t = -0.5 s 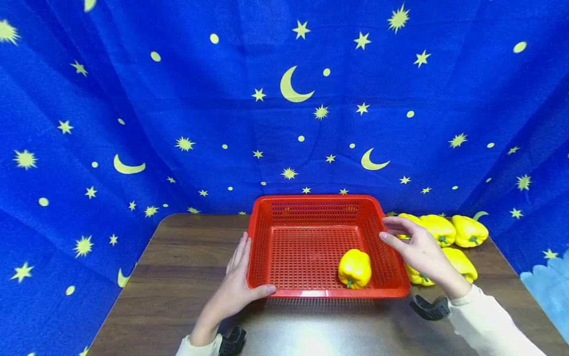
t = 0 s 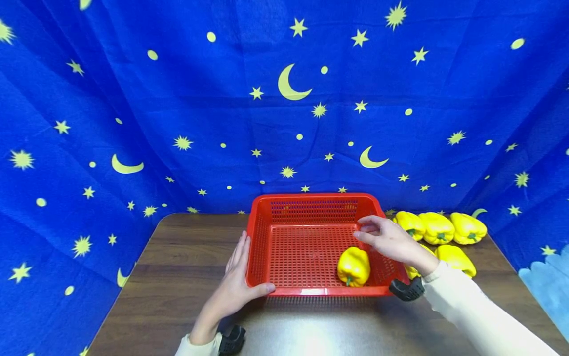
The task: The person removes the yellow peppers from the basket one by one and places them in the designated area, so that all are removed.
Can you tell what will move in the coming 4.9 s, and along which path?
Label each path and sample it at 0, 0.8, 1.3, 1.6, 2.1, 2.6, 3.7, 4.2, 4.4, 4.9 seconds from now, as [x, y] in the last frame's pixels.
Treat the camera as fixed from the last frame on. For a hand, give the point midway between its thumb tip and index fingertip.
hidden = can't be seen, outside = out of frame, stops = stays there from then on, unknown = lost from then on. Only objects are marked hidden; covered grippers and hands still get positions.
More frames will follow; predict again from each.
yellow bell pepper: [353, 267] [353, 267] [351, 264] [349, 265] [345, 262] [354, 254] [395, 245] [415, 247] [423, 247] [445, 247]
right hand: [353, 230] [342, 246] [347, 251] [345, 254] [340, 251] [348, 240] [394, 229] [417, 230] [426, 231] [446, 230]

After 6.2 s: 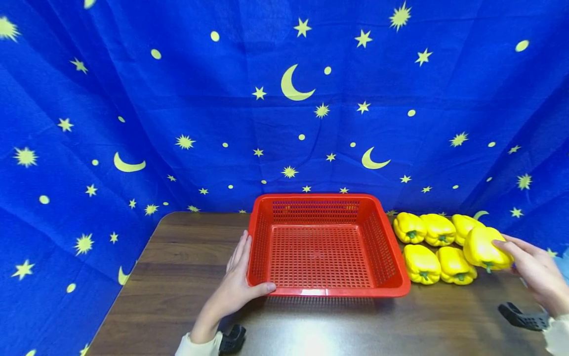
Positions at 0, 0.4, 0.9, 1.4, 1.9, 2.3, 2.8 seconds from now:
yellow bell pepper: [487, 249] [492, 254] [492, 259] [490, 263] stops
right hand: [498, 237] [496, 247] [501, 253] [504, 256] [500, 258] [498, 262] unknown

